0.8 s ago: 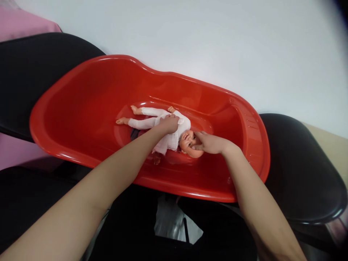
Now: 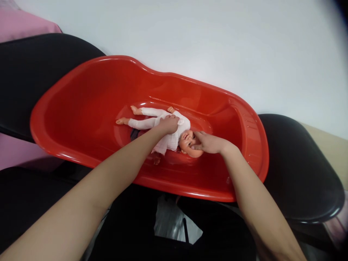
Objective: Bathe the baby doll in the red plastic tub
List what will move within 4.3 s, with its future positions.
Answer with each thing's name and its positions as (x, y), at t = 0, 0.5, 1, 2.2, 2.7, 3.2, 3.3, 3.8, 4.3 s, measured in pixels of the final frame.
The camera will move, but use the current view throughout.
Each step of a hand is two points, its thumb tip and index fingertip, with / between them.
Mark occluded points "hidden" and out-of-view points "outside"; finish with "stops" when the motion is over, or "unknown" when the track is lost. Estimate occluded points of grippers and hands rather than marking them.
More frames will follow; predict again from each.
left hand: (175, 123)/(178, 122) (176, 123)/(178, 122) (175, 124)/(179, 122) (175, 123)/(178, 121) (173, 123)/(179, 122) (174, 123)/(179, 121) (175, 124)/(179, 122) (185, 131)/(185, 128) (175, 123)/(180, 121)

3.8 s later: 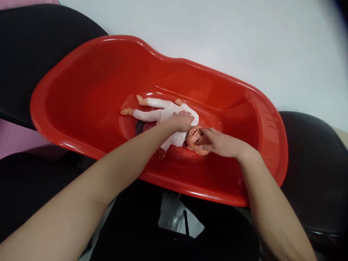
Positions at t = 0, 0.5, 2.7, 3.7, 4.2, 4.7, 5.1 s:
pale pink washcloth: (175, 133) (174, 132) (164, 126) (164, 128) (164, 128) (161, 128) (160, 129)
left hand: (193, 126)/(193, 123) (182, 117)/(187, 115) (160, 106)/(157, 106) unknown

